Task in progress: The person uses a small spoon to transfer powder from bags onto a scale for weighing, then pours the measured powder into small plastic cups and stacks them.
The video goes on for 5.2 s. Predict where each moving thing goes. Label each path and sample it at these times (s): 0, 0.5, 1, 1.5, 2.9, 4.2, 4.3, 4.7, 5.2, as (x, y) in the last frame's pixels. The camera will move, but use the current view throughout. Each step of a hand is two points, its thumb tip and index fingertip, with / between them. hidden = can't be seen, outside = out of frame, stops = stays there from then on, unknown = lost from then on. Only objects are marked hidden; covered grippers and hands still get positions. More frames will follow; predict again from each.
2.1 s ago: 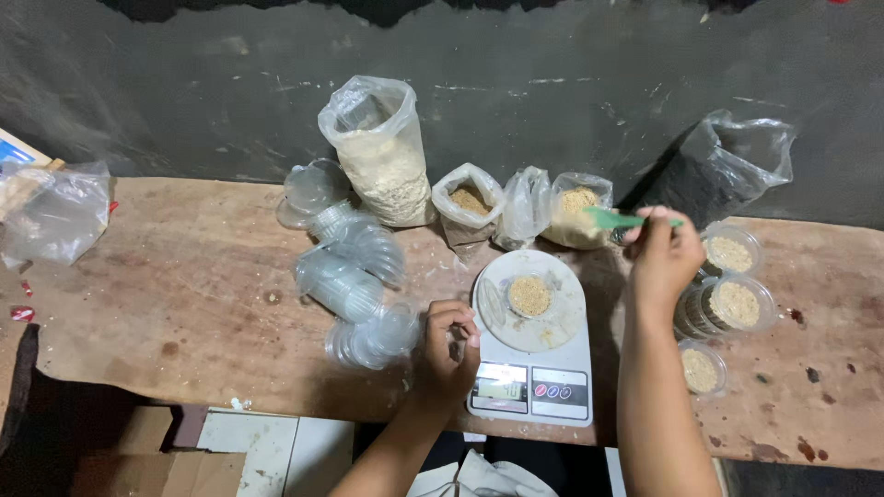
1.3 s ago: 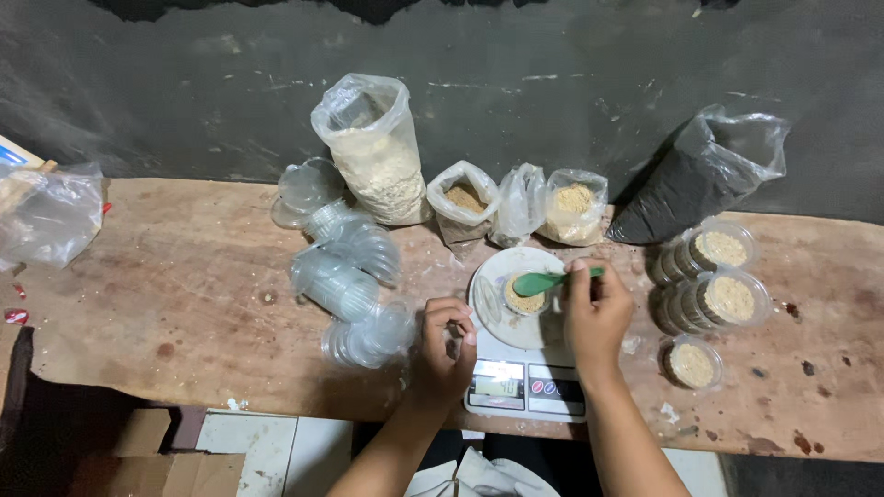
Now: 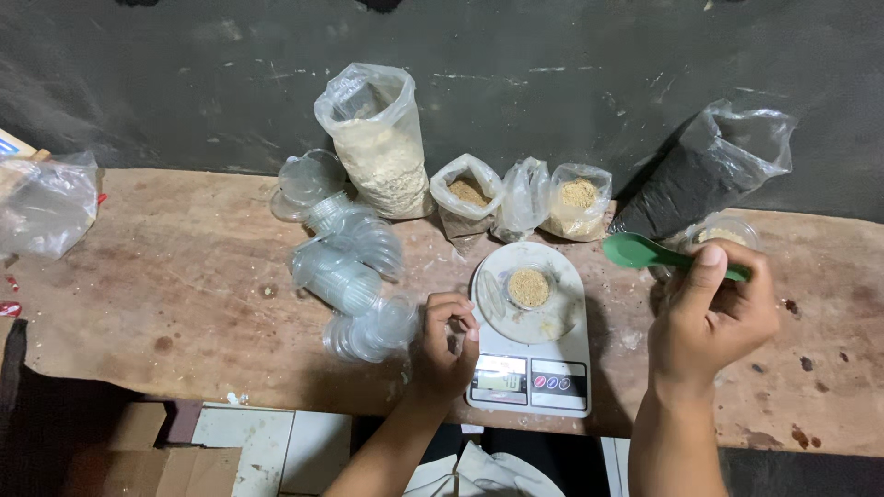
green plastic spoon: (663, 257) (615, 181) (599, 193) stops
small clear plastic cup with hinged lid: (528, 287) (528, 287) (528, 287) (532, 290) (528, 322) (581, 346) (620, 360) (720, 364) (708, 354)
left hand: (470, 329)/(466, 315) (474, 329)/(471, 314) (485, 331)/(490, 297) (500, 339)/(515, 313) (521, 315)/(526, 313) (513, 334)/(530, 313) (510, 339)/(525, 316) (491, 340)/(510, 330) (489, 337)/(502, 327)
right hand: (721, 248)/(698, 254) (647, 167)/(630, 171) (567, 257)/(596, 212) (535, 287)/(545, 264) (535, 312)/(522, 313) (593, 335)/(583, 328) (632, 351)/(626, 348) (756, 360)/(750, 368) (740, 353)/(736, 360)

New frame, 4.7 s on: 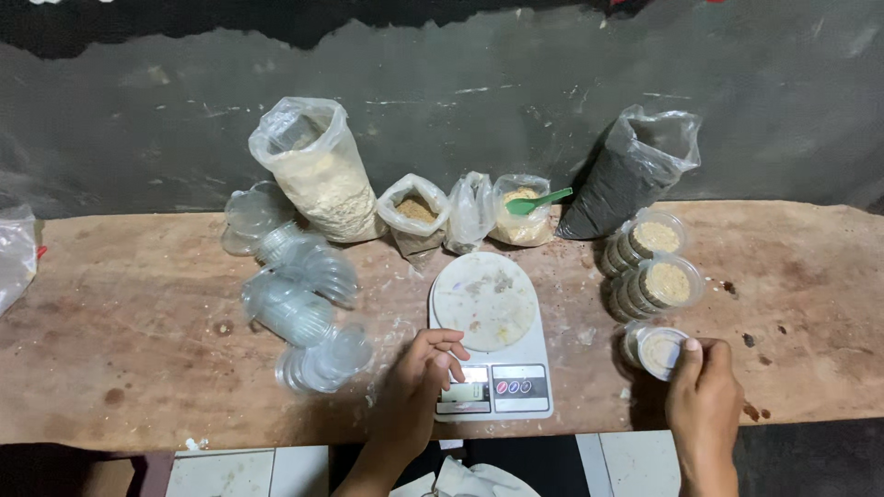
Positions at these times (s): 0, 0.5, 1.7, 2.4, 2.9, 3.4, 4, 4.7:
small clear plastic cup with hinged lid: hidden hidden hidden hidden hidden (340, 312) (460, 315) (472, 309)
left hand: (440, 355)/(462, 343) (437, 353)/(454, 341) (336, 373)/(302, 340) (326, 341)/(321, 301) (332, 337)/(325, 302) (332, 336)/(324, 303) (417, 350)/(392, 303) (443, 317)/(441, 317)
right hand: (696, 345)/(693, 352) (683, 339)/(682, 345) (393, 338)/(389, 327) (324, 331)/(325, 330) (332, 331)/(339, 334) (382, 315)/(384, 311) (498, 316)/(490, 303) (514, 291)/(491, 283)

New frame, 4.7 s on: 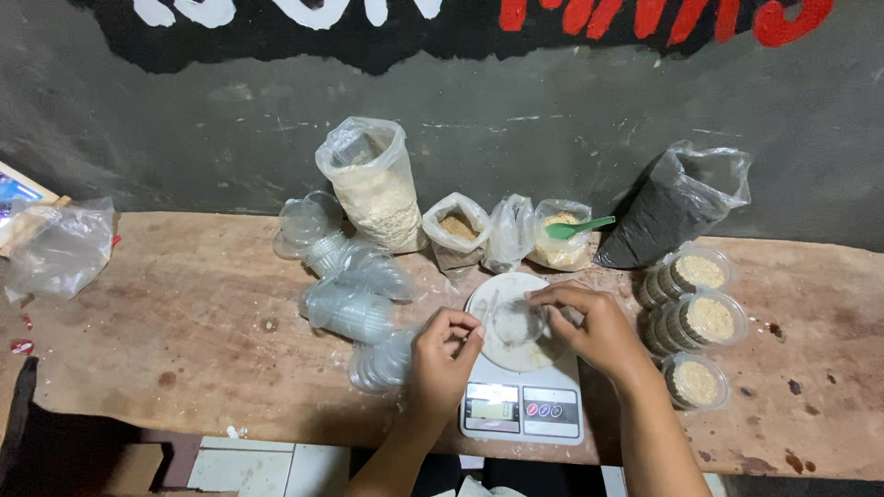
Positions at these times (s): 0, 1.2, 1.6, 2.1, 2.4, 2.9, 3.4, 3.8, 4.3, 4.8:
green plastic spoon: (579, 228) (578, 221) (582, 224) (593, 218) (588, 229) (546, 295) (536, 309) (588, 273) (582, 227) (575, 228)
left hand: (479, 331)/(477, 330) (477, 333)/(474, 333) (474, 331)/(470, 331) (474, 323)/(469, 325) (475, 320)/(471, 319) (475, 318)/(470, 319) (473, 321)/(469, 321) (465, 306)/(453, 299) (542, 278)/(551, 256) (563, 246)/(560, 255)
right hand: (550, 312)/(526, 302) (588, 208)/(571, 217) (601, 214)/(583, 220) (625, 209)/(606, 208) (619, 217)/(598, 220) (567, 284)/(552, 287) (543, 306)/(534, 305) (615, 266)/(594, 267) (583, 219)/(583, 222) (578, 218)/(572, 230)

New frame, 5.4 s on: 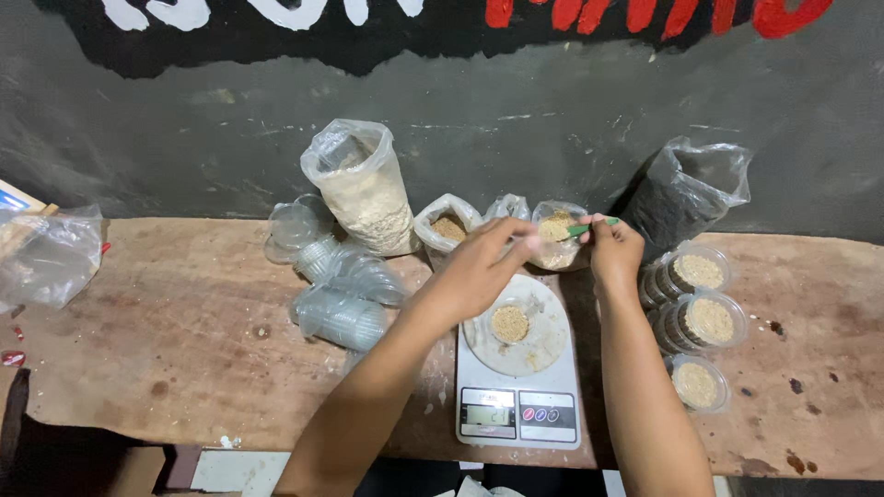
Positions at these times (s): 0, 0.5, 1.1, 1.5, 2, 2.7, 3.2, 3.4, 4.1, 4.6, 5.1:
green plastic spoon: (580, 228) (588, 223) (591, 225) (554, 290) (547, 302) (544, 311) (542, 324) (553, 316) (569, 235) (580, 231) (593, 235)
left hand: (542, 236)/(538, 234) (569, 271)/(557, 352) (485, 296)/(464, 322) (522, 448)/(497, 456) (476, 379)/(467, 363) (487, 343)/(479, 339) (490, 340)/(481, 344) (490, 343)/(478, 345) (493, 348)/(470, 312) (491, 347)/(470, 300) (493, 347)/(470, 301)
right hand: (597, 218)/(583, 222) (611, 212)/(596, 212) (619, 215)/(603, 213) (578, 276)/(562, 277) (559, 309)/(550, 311) (559, 302)/(550, 303) (551, 315)/(546, 318) (568, 307)/(561, 311) (580, 222)/(565, 225) (602, 222)/(589, 221) (617, 224)/(603, 222)

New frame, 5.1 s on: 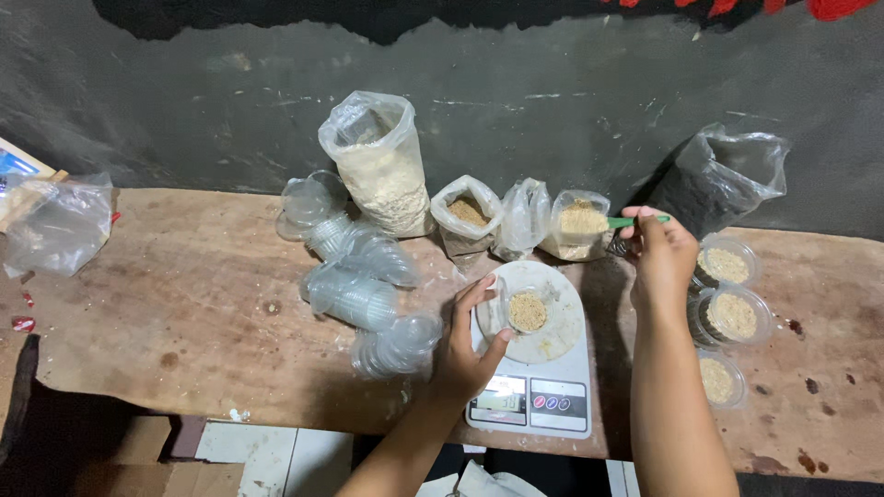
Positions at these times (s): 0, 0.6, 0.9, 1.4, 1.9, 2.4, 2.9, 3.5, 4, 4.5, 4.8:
green plastic spoon: (615, 222) (563, 299) (556, 306) (561, 309) (581, 298) (714, 247) (642, 217) (602, 217) (605, 217) (615, 232) (559, 299)
left hand: (509, 331)/(488, 283) (505, 335)/(488, 284) (502, 334)/(488, 283) (499, 331)/(489, 288) (497, 334)/(488, 288) (493, 331)/(487, 284) (494, 332)/(489, 284) (495, 333)/(491, 287) (493, 332)/(493, 291) (495, 330)/(493, 295) (494, 330)/(493, 301)
right hand: (642, 212)/(626, 210) (569, 291)/(556, 292) (573, 302)/(561, 303) (570, 322)/(562, 319) (606, 312)/(590, 314) (750, 261)/(734, 253) (666, 216)/(649, 212) (626, 206)/(611, 207) (625, 207)/(610, 207) (640, 223)/(626, 220) (583, 289)/(571, 290)

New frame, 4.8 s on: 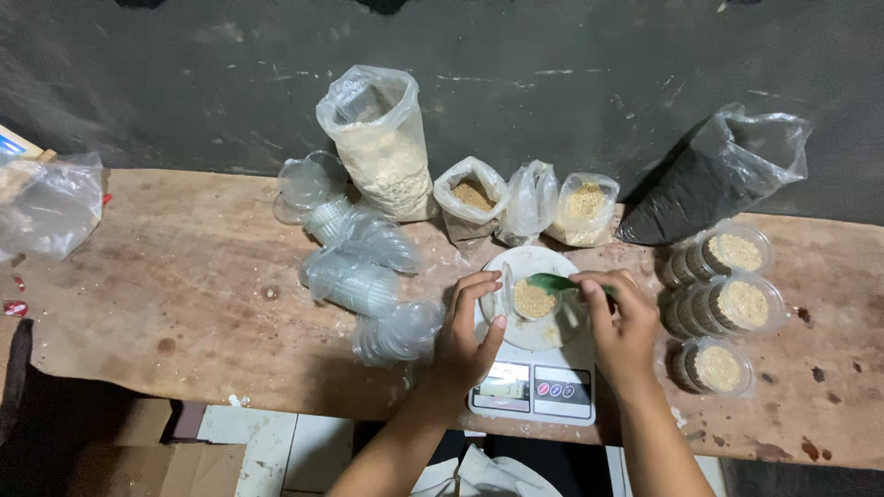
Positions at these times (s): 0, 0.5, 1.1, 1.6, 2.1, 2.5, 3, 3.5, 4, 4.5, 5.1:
green plastic spoon: (568, 284) (581, 290) (668, 263) (674, 263) (662, 251) (608, 207) stops
left hand: (501, 315)/(500, 286) (499, 315)/(499, 292) (497, 315)/(497, 292) (496, 316)/(496, 291) (497, 318)/(496, 293) (506, 319)/(501, 293) (499, 319)/(496, 284) (509, 329)/(481, 261) (471, 313)/(473, 258) (401, 290)/(420, 256) (486, 353)/(465, 307)
right hand: (592, 274)/(579, 275) (610, 282)/(593, 283) (715, 259)/(693, 261) (722, 260)/(699, 259) (699, 250)/(680, 249) (631, 212)/(620, 203) (643, 237)/(686, 199) (639, 243)/(676, 209) (619, 211)/(626, 194) (626, 206)/(631, 191) (628, 235)/(642, 223)

